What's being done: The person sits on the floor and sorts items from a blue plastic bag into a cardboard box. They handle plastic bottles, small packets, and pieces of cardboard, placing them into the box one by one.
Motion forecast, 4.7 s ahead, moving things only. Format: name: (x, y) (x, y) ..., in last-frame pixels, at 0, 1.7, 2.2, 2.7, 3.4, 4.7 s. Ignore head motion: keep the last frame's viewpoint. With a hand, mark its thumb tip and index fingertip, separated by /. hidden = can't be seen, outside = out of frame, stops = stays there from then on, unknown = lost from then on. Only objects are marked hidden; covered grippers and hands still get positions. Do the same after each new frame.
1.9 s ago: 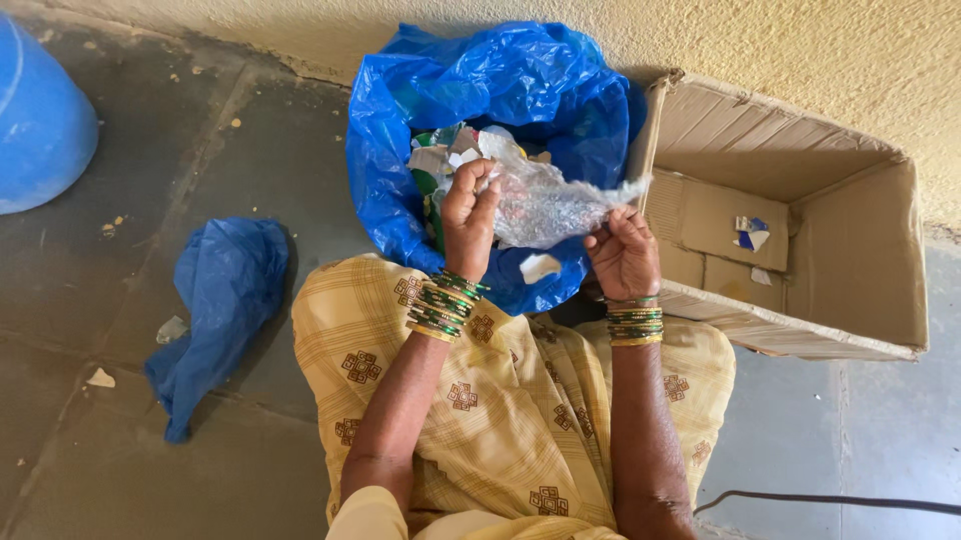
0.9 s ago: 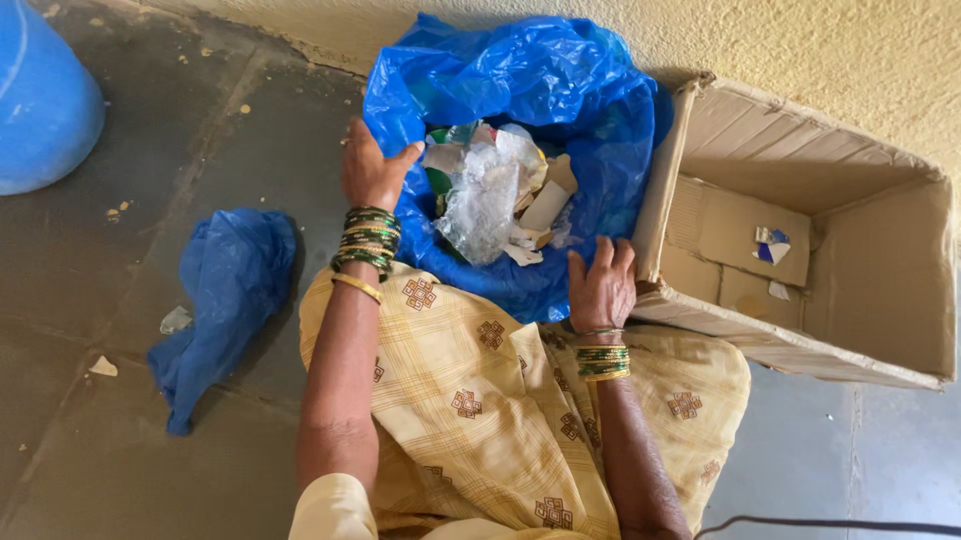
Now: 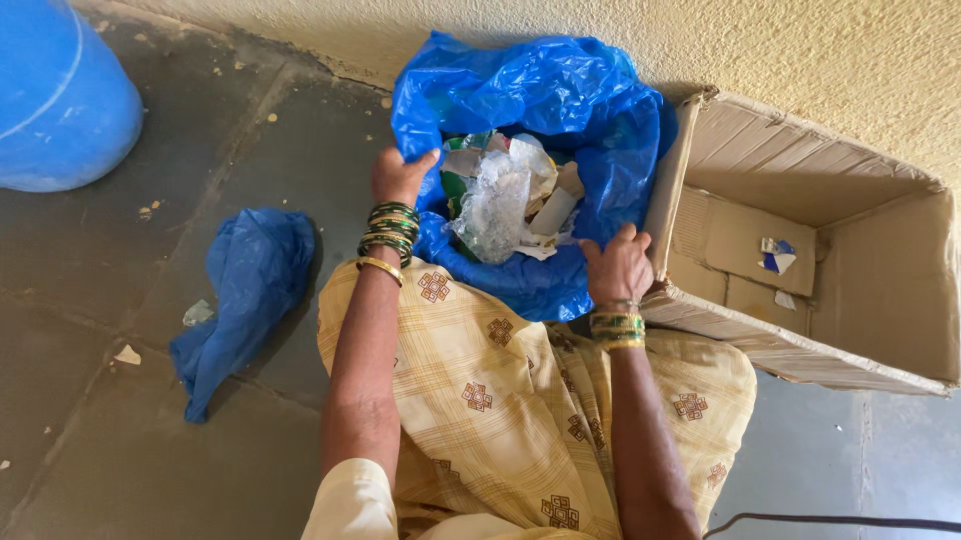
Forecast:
large blue plastic bag: (529, 170) (548, 172) (745, 204) (793, 195) (744, 203) (729, 175)
left hand: (433, 151)/(421, 156) outside unknown
right hand: (590, 245)/(624, 230) (689, 180)/(693, 171) (860, 238)/(857, 224) (937, 309)/(925, 288) (725, 288)/(788, 237) (832, 281)/(821, 275)

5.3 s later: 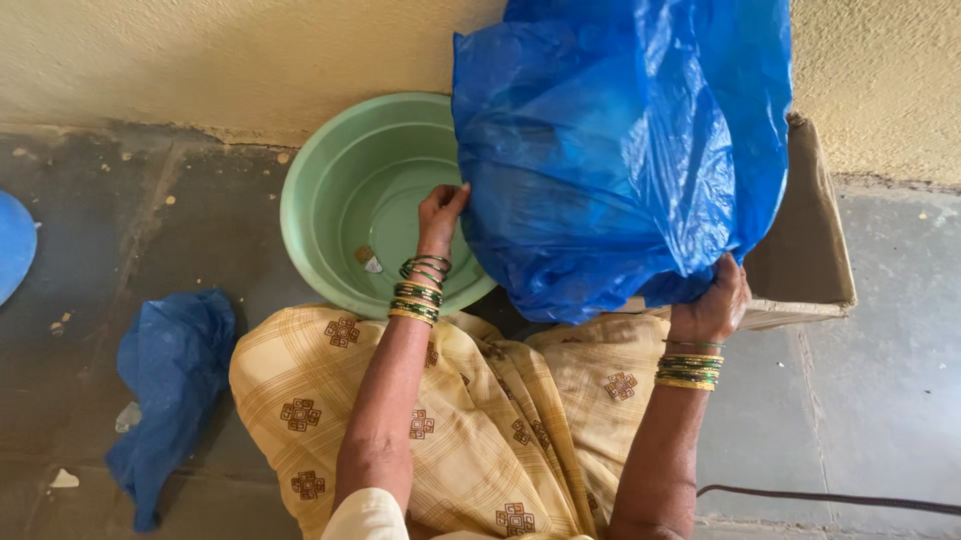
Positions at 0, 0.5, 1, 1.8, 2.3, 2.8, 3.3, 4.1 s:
large blue plastic bag: (616, 158) (617, 159) (616, 159) (698, 182) (703, 188) (757, 175) (632, 127) (315, 204)
left hand: (466, 187)/(462, 192) (473, 198)/(468, 208) (470, 199)/(468, 212) (741, 85)/(727, 114) (789, 6)/(781, 17) outside (597, 241)/(576, 121) (230, 272)/(237, 255)
right hand: (729, 252)/(718, 254) (727, 250)/(722, 255) (730, 247)/(716, 257) (788, 237)/(783, 232) (797, 222)/(796, 203) outside (841, 60)/(869, 37) (377, 229)/(394, 177)

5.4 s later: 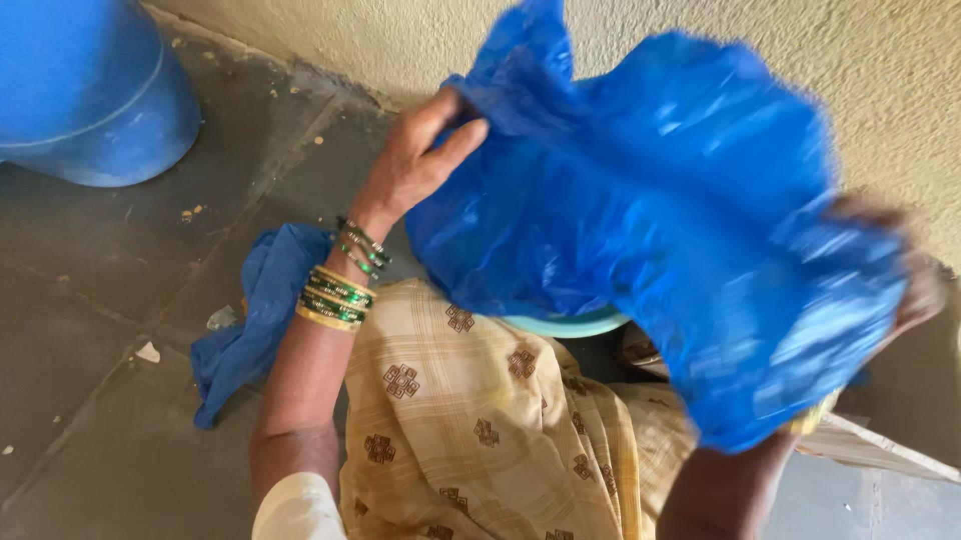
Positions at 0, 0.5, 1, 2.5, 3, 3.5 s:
large blue plastic bag: (653, 218) (515, 250) (524, 263) (577, 200) (565, 221) (577, 227)
left hand: (480, 122)/(476, 106) (448, 158)/(449, 117) (428, 181)/(444, 149) (531, 152)/(530, 108) (505, 323)/(513, 294) (513, 261)/(521, 199)
right hand: (785, 275)/(765, 243) (596, 371)/(586, 371) (638, 191)/(625, 181) (674, 143)/(694, 119) (590, 309)/(599, 269) (553, 267)/(553, 231)

